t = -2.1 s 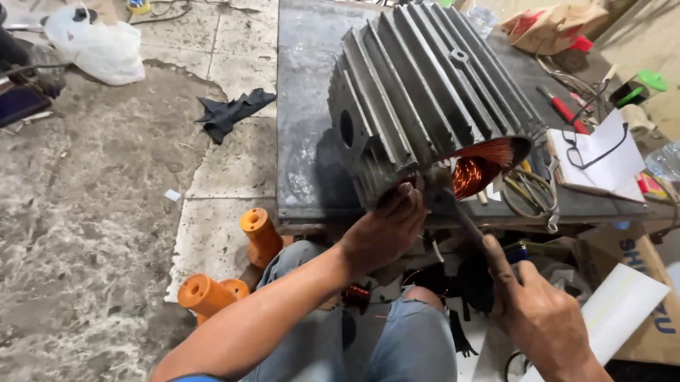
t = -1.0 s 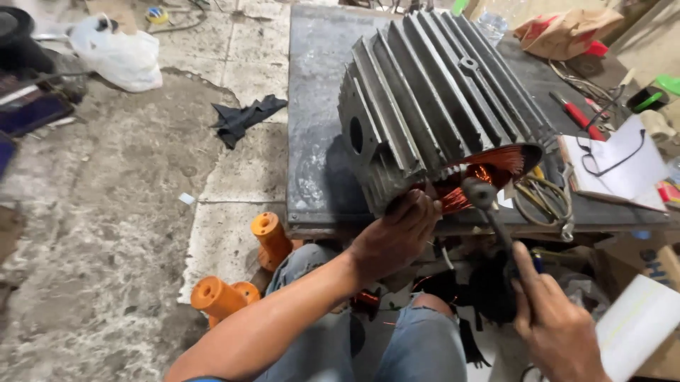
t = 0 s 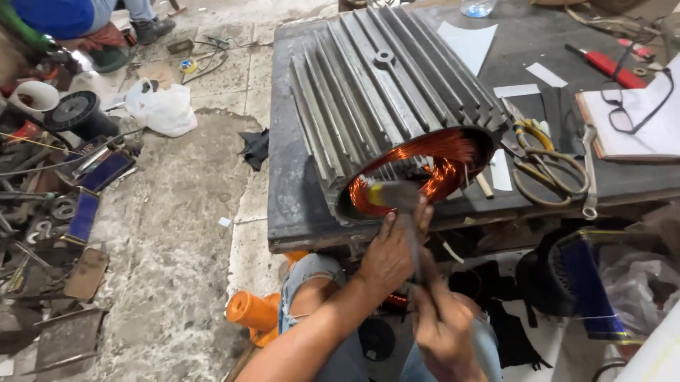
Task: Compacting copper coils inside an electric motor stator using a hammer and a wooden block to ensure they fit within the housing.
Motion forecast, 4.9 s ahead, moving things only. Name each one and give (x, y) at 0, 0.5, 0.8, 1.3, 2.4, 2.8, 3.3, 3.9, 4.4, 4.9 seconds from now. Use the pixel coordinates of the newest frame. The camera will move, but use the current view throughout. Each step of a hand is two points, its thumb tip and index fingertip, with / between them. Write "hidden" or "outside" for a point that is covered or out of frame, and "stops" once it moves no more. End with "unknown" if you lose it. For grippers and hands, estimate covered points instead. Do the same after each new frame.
yellow-faced mallet: (411, 242) (474, 252) (445, 235) (453, 225) (480, 226) (459, 224) (450, 223) (465, 237) (464, 219) (450, 227)
left hand: (427, 238)/(436, 209) (380, 237)/(398, 217) (376, 226)/(383, 213) (376, 227)/(383, 211) (375, 225)/(379, 210) (376, 223)/(381, 211) (379, 221)/(385, 209) stops
right hand: (422, 292)/(432, 256) (491, 314)/(498, 279) (464, 307)/(466, 256) (495, 286)/(478, 242) (516, 290)/(493, 243) (509, 300)/(487, 239) (497, 296)/(477, 237) (521, 302)/(495, 255) (545, 292)/(493, 242) (525, 293)/(480, 239)

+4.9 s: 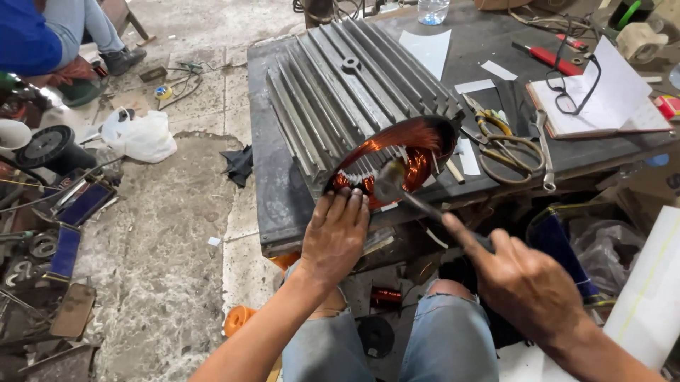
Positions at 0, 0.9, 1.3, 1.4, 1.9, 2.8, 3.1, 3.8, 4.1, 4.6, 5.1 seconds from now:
yellow-faced mallet: (423, 207) (437, 221) (466, 229) (383, 223) (438, 223) (417, 204) (422, 199) (393, 216) (414, 214) (425, 207) (431, 202)
left hand: (359, 210)/(366, 198) (364, 221)/(378, 200) (394, 235)/(405, 207) (394, 235)/(402, 209) (394, 239)/(403, 213) (338, 232)/(360, 201) (338, 233)/(360, 201) (390, 243)/(388, 212) (387, 242)/(388, 213) (379, 244)/(383, 217) (341, 236)/(354, 207)
right hand: (494, 256)/(450, 213) (451, 272)/(450, 234) (432, 282)/(451, 250) (396, 276)/(401, 240) (441, 278)/(451, 243) (453, 267)/(439, 213) (458, 264)/(445, 215) (410, 268)/(413, 233) (405, 263)/(411, 227) (424, 269)/(433, 228) (448, 265)/(444, 219)

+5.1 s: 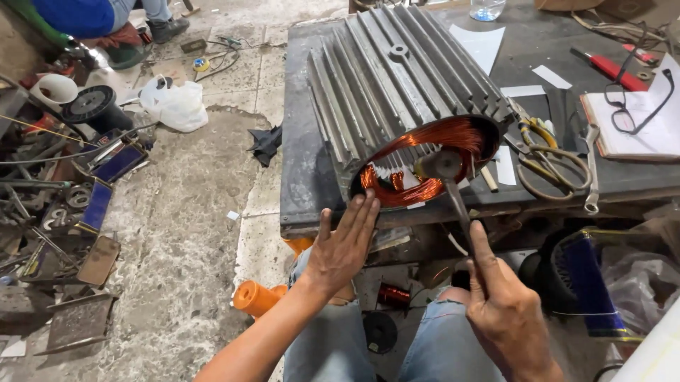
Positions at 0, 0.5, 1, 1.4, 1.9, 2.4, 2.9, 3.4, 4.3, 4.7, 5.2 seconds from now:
yellow-faced mallet: (458, 206) (468, 212) (482, 227) (430, 236) (495, 231) (539, 213) (492, 177) (496, 207) stops
left hand: (360, 229)/(377, 201) (349, 230)/(377, 201) (387, 238)/(394, 209) (415, 244)/(421, 212) (384, 230)/(392, 213) (369, 238)/(374, 231) (392, 212)/(405, 186) (394, 209)/(400, 185) (409, 202)/(402, 188) (415, 199)/(404, 189) (417, 205)/(403, 194)
right hand: (467, 273)/(470, 226) (464, 280)/(473, 238) (471, 288)/(488, 249) (431, 287)/(444, 254) (471, 286)/(493, 253) (521, 269)/(544, 235) (497, 212)/(506, 188) (422, 199)/(416, 190) (426, 201)/(417, 182) (468, 222)/(454, 204) (553, 307)/(561, 291)

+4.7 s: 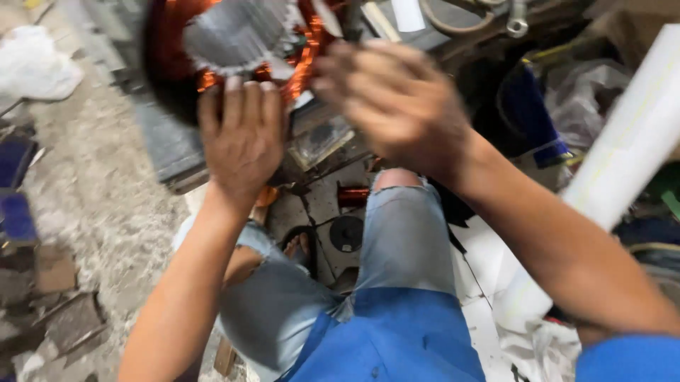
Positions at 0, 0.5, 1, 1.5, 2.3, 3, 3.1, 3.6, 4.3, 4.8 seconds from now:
yellow-faced mallet: (400, 69) (400, 69) (369, 63) (478, 110) (351, 140) (371, 152) (361, 133) (344, 130) (346, 114) (281, 143)
left hand: (286, 96)/(271, 86) (284, 105)/(267, 96) (282, 105)/(268, 95) (251, 132)/(251, 106) (246, 126)/(250, 110) (256, 118)/(261, 102) (257, 119)/(264, 100) (250, 119)/(262, 103) (256, 130)/(246, 113) (249, 118)/(117, 109)
right hand: (343, 107)/(321, 87) (483, 171)/(490, 150) (386, 128)/(392, 70) (429, 160)/(415, 150) (366, 166)/(366, 162) (389, 166)/(389, 158) (388, 157)/(390, 160) (381, 161)/(397, 156) (381, 164)/(380, 165) (313, 190)/(309, 139)

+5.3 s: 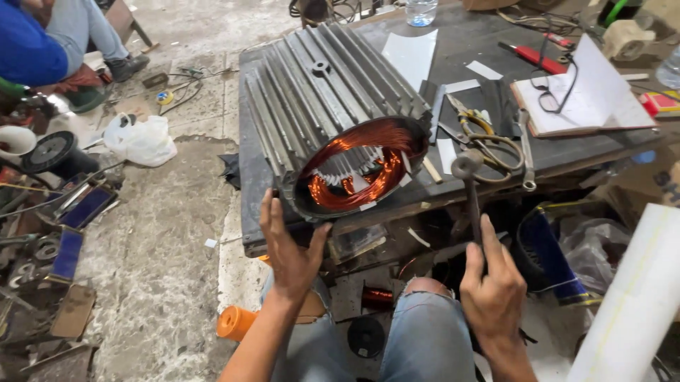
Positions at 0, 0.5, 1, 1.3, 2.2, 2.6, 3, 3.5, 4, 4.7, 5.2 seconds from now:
yellow-faced mallet: (473, 204) (428, 178) hidden hidden (426, 189) (426, 189) (426, 189) (459, 167) (523, 216) (444, 231) (389, 239)
flat light wooden stick: outside outside outside outside outside (275, 374) (277, 356) (283, 316) (340, 298) (360, 287) (334, 285)
left hand: (326, 221)/(274, 201) (274, 231)/(245, 196) (193, 284)/(200, 278) (208, 329)/(212, 338) outside unknown
right hand: (473, 248)/(485, 216) (444, 193)/(443, 174) (331, 214)/(319, 196) (325, 212)/(333, 201) (320, 209)/(323, 196) (316, 212)/(320, 195) (413, 205)/(425, 185) (468, 212)/(479, 186) (494, 272)/(505, 240) (440, 288)/(454, 254) (402, 297)/(403, 260)

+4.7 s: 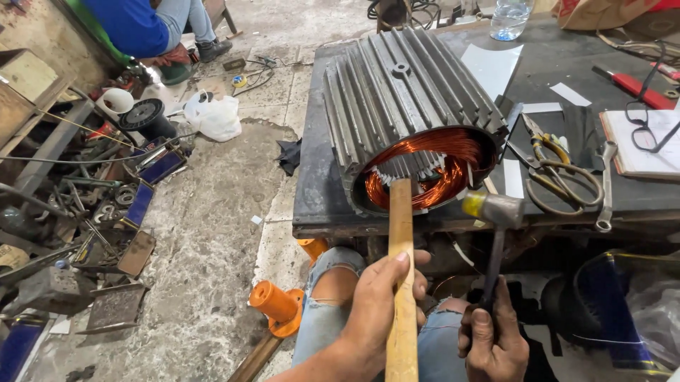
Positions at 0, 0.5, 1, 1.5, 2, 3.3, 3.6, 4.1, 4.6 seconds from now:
yellow-faced mallet: (496, 253) (436, 249) (532, 263) (499, 265) (444, 257) (526, 255) (448, 237) (532, 231) (541, 172)
flat light wooden stick: (402, 286) (378, 278) (409, 302) (385, 287) (376, 293) (340, 305) (348, 303) (327, 294) (443, 258)
left hand: (404, 254)/(430, 259) (384, 240)/(405, 243) (411, 274)/(432, 280) (390, 252)/(411, 259) (382, 290)/(396, 292) (348, 310)/(365, 304) (358, 312)/(374, 304) (338, 301)/(351, 293) (455, 263)/(450, 270)
right hand: (481, 308)/(503, 278) (439, 308)/(447, 272) (504, 319)/(534, 285) (469, 311)/(501, 281) (431, 311)/(451, 279) (501, 301)/(525, 278) (483, 284)/(477, 262) (533, 282)/(550, 263) (536, 188)/(549, 169)

